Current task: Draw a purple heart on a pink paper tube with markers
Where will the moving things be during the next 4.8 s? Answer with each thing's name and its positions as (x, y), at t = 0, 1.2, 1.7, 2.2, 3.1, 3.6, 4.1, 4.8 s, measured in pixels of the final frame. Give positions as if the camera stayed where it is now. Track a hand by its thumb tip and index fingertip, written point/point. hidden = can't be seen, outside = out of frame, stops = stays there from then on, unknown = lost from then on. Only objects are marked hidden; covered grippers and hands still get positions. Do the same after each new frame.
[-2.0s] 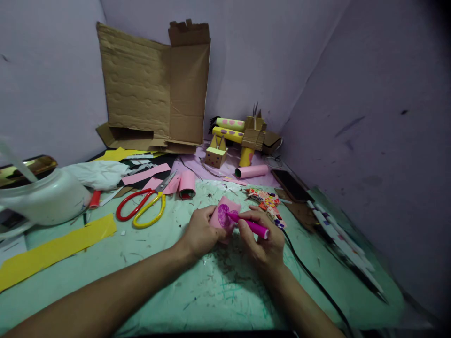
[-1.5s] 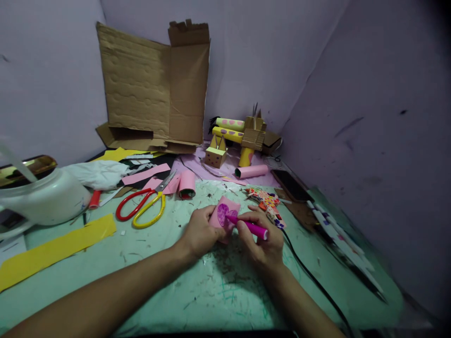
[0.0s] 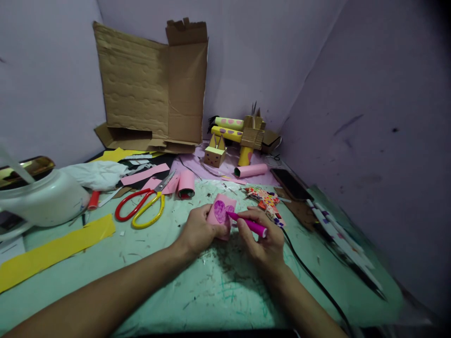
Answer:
left hand: (232, 230)/(226, 217) (228, 222)/(223, 209) stops
right hand: (240, 222)/(236, 220) (247, 213)/(246, 208) (239, 221)/(234, 219) (237, 224)/(231, 220) (236, 223)/(232, 221) (234, 225)/(230, 221) (239, 222)/(234, 218) (239, 219)/(235, 213)

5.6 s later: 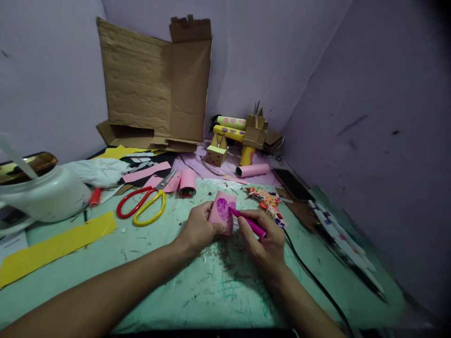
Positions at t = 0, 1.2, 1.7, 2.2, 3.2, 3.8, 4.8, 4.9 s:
pink paper tube with purple heart: (223, 212) (224, 214) (227, 220) stops
left hand: (227, 230)/(227, 211) (230, 230)/(228, 212) (229, 237)/(232, 223) stops
right hand: (241, 219)/(237, 214) (238, 222)/(237, 218) (242, 219)/(239, 216) (240, 227)/(237, 224) (240, 227)/(236, 225) (242, 224)/(238, 220) stops

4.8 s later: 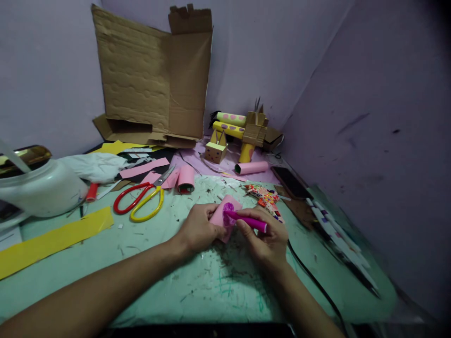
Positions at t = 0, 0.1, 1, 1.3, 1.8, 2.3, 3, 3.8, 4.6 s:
pink paper tube with purple heart: (225, 217) (225, 217) (226, 215) (226, 214) (225, 215) (225, 215) (226, 214) (225, 215) (221, 208)
purple marker: (247, 221) (247, 220) (248, 224) (246, 228) (251, 220) (249, 221) (246, 226) (246, 226) (266, 218)
left hand: (226, 236)/(231, 222) (227, 235)/(231, 220) (228, 231)/(230, 222) (228, 232)/(229, 223) (226, 233)/(231, 219) (229, 229)/(232, 218) (230, 232)/(232, 220) (229, 231)/(229, 222) (227, 223)/(225, 209)
right hand: (239, 219)/(236, 216) (240, 218)/(237, 213) (239, 224)/(235, 220) (238, 227)/(233, 224) (242, 221)/(239, 216) (240, 220)/(237, 216) (240, 224)/(236, 223) (238, 224)/(235, 221) (258, 214)/(257, 211)

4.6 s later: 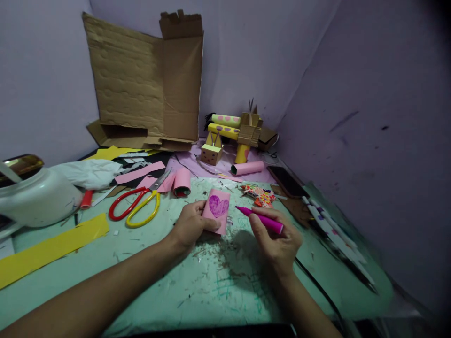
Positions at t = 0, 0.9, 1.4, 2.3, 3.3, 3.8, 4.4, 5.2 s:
purple marker: (261, 219) (248, 217) (244, 213) (247, 213) (240, 215) (243, 216) stops
right hand: (253, 215)/(251, 212) (247, 212)/(240, 216) (243, 213)/(238, 207) (244, 214)/(240, 206) (241, 216)/(235, 211) (242, 217)/(236, 212) stops

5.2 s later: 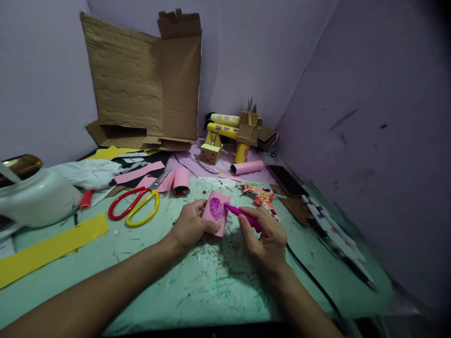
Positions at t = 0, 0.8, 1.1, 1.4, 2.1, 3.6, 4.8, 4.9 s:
purple marker: (243, 216) (239, 218) (237, 221) (253, 210) (247, 215) (248, 216) (251, 208) (248, 210)
right hand: (242, 216)/(237, 212) (238, 218)/(233, 214) (236, 220)/(232, 216) (251, 210)/(247, 204) (244, 214)/(239, 210) (250, 207)/(242, 220) (250, 209)/(243, 203) (248, 211)/(242, 206)

